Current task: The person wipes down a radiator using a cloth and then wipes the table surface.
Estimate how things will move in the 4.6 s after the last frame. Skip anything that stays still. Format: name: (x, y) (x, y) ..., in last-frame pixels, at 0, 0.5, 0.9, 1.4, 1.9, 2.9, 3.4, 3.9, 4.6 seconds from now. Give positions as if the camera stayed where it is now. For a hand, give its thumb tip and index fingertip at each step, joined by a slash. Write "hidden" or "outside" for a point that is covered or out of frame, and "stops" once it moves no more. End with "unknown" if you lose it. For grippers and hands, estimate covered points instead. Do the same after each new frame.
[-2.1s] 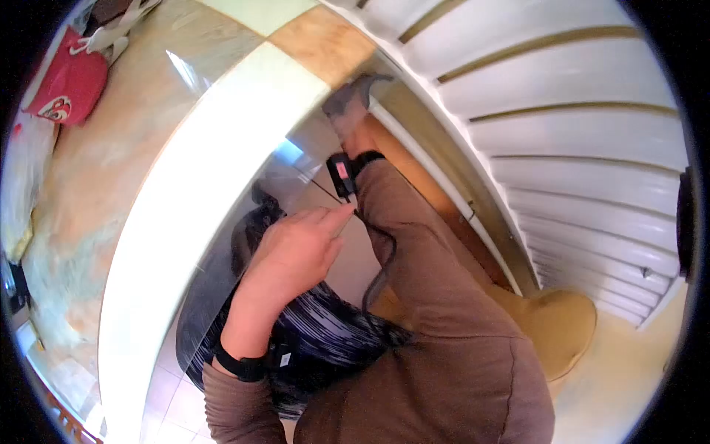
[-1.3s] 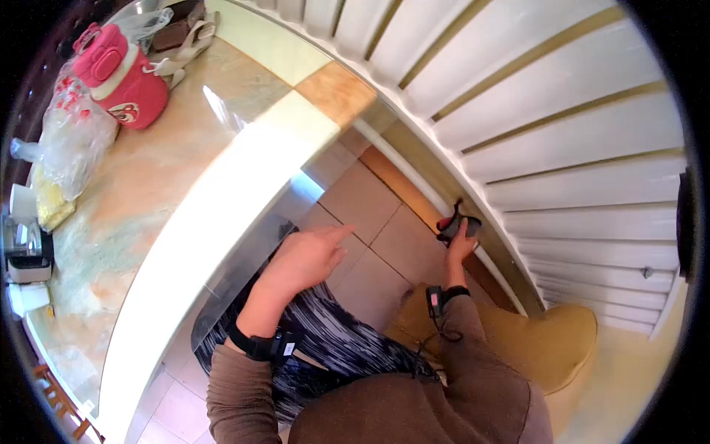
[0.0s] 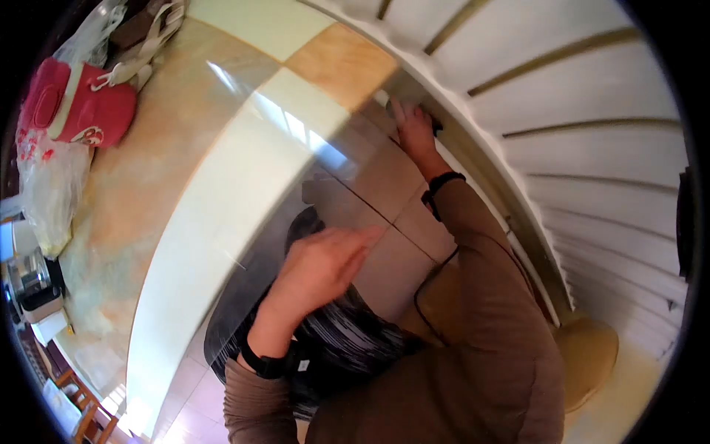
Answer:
gray and pink cleaning cloth: (422, 118) (503, 221) (479, 203) (512, 230) (401, 226) (514, 337) (606, 395) hidden hidden
left hand: (363, 252)/(371, 232) (372, 249)/(382, 227) (371, 254)/(383, 232) (370, 254)/(382, 231) (360, 253)/(367, 221) (497, 356)/(490, 304) (633, 387)/(642, 364) unknown
right hand: (402, 124)/(393, 102) (493, 226)/(501, 204) (474, 197)/(482, 180) (490, 212)/(500, 197) (423, 216)/(419, 206) (586, 306)/(580, 249) (562, 421)/(647, 356) unknown

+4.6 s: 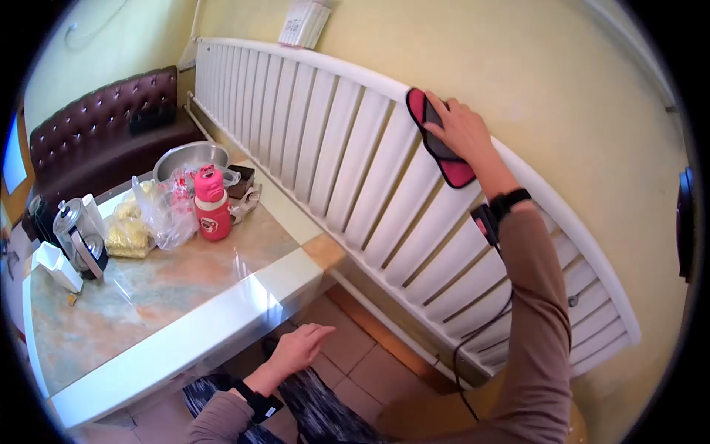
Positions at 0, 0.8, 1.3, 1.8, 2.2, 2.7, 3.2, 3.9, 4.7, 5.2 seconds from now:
gray and pink cleaning cloth: (440, 140) (399, 117) (590, 280) (628, 337) (595, 295) (439, 147) (323, 101) (321, 105) (344, 118) (312, 184)
left hand: (323, 342)/(331, 329) (307, 340)/(315, 333) (300, 339)/(308, 333) (292, 341)/(298, 335) (292, 342)/(296, 339) (288, 344)/(290, 345) (287, 340)/(288, 339) (291, 335)/(293, 336) (283, 333)/(286, 329) (287, 335)/(290, 335)
right hand: (429, 127)/(430, 97) (398, 103)/(400, 80) (597, 275)/(610, 251) (639, 324)/(643, 322) (615, 273)/(619, 264) (433, 126)/(427, 98) (312, 110)/(306, 94) (318, 102)/(316, 86) (342, 122)/(345, 104) (311, 197)/(304, 185)

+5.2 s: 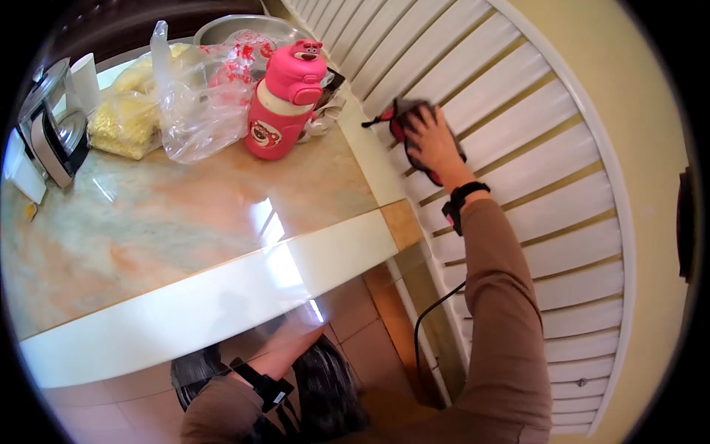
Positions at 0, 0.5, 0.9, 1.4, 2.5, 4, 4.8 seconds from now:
gray and pink cleaning cloth: (419, 133) (495, 120) (499, 130) (425, 179) (432, 207) (466, 268) (445, 275)
left hand: (321, 317)/(322, 315) (320, 314)/(320, 313) (312, 314)/(314, 315) (317, 318)/(316, 314) (323, 315)/(318, 314) (303, 318)/(303, 313) (305, 323)/(307, 315)
right hand: (411, 149)/(407, 130) (496, 126)/(495, 108) (491, 142)/(500, 120) (433, 191)/(425, 181) (441, 223)/(437, 213) (477, 279)/(474, 273) (452, 289)/(451, 279)

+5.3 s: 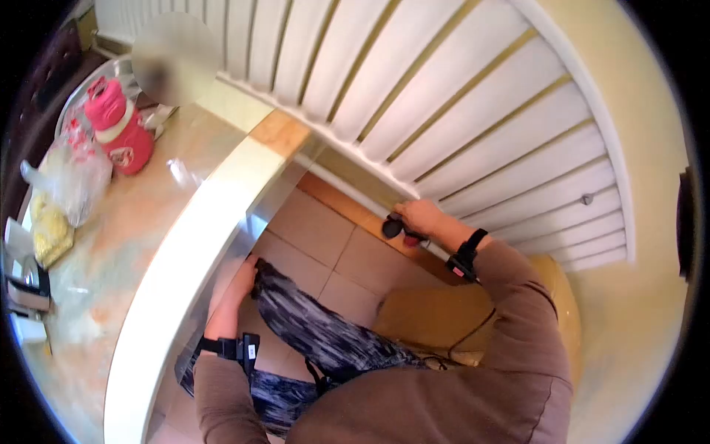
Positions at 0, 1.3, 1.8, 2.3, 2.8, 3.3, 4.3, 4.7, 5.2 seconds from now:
gray and pink cleaning cloth: (402, 229) (376, 190) (522, 82) (410, 181) (424, 197) (412, 208) (419, 203) (424, 199) (424, 186)
left hand: (252, 270)/(252, 263) (250, 274)/(250, 259) (251, 274)/(252, 260) (253, 274)/(252, 263) (252, 268)/(252, 264) (250, 273)/(251, 262) (269, 268)/(269, 257) (408, 217)/(409, 196) (418, 204)/(423, 180)
right hand: (403, 222)/(400, 214) (389, 210)/(377, 201) (516, 101)/(521, 81) (405, 199)/(413, 178) (436, 197)/(437, 192) (428, 198)/(427, 196) (431, 202)/(442, 204) (426, 202)/(426, 197) (412, 228)/(406, 221)

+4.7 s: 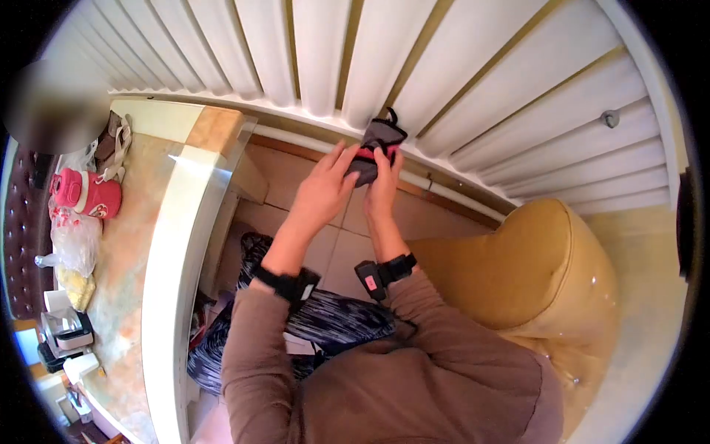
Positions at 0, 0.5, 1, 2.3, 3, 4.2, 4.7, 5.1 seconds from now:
gray and pink cleaning cloth: (377, 147) (383, 128) (374, 136) (374, 153) (377, 143) (360, 146) (364, 162) (368, 159)
left hand: (354, 176)/(352, 149) (380, 151)/(381, 121) (390, 152)/(373, 126) (364, 179)/(370, 158) (371, 166)/(375, 152) (366, 134)/(344, 128) (360, 167)/(354, 149) (364, 179)/(358, 170)
right hand: (381, 149)/(388, 140) (394, 175)/(387, 168) (388, 135)/(376, 130) (378, 142)/(369, 138) (375, 144)/(366, 139) (602, 305)/(609, 292) (605, 307)/(612, 293) (543, 239)/(549, 227)

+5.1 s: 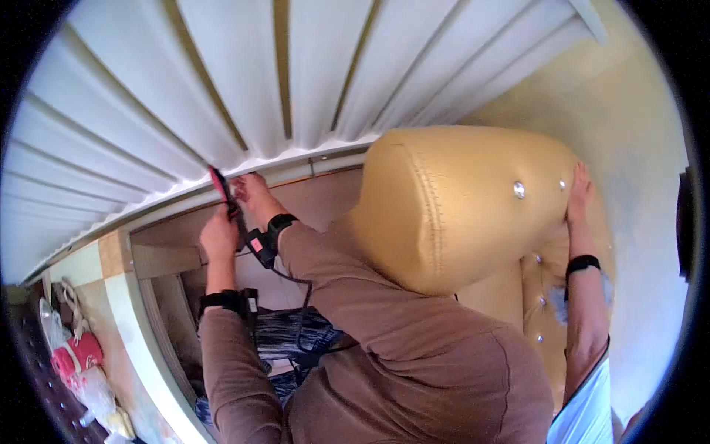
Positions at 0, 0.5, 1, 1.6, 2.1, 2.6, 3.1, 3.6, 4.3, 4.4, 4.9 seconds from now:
gray and pink cleaning cloth: (225, 195) (226, 200) (228, 217) (250, 220) (239, 184) (239, 181) (238, 173) (249, 175) (250, 180) (251, 175) (253, 213)
left hand: (232, 215)/(224, 210) (228, 217)/(227, 211) (238, 249)/(231, 234) (242, 241)/(232, 205) (228, 187)/(219, 169) (225, 186)/(213, 166) (233, 178)/(220, 161) (248, 199)/(247, 183) (251, 207)/(254, 199) (250, 198)/(251, 190) (238, 239)/(240, 228)
right hand: (447, 158)/(448, 141) (239, 171)/(239, 172) (234, 183)/(216, 196) (254, 178)/(249, 172) (285, 168)/(278, 173) (554, 169)/(561, 155) (572, 181)/(580, 164) unknown

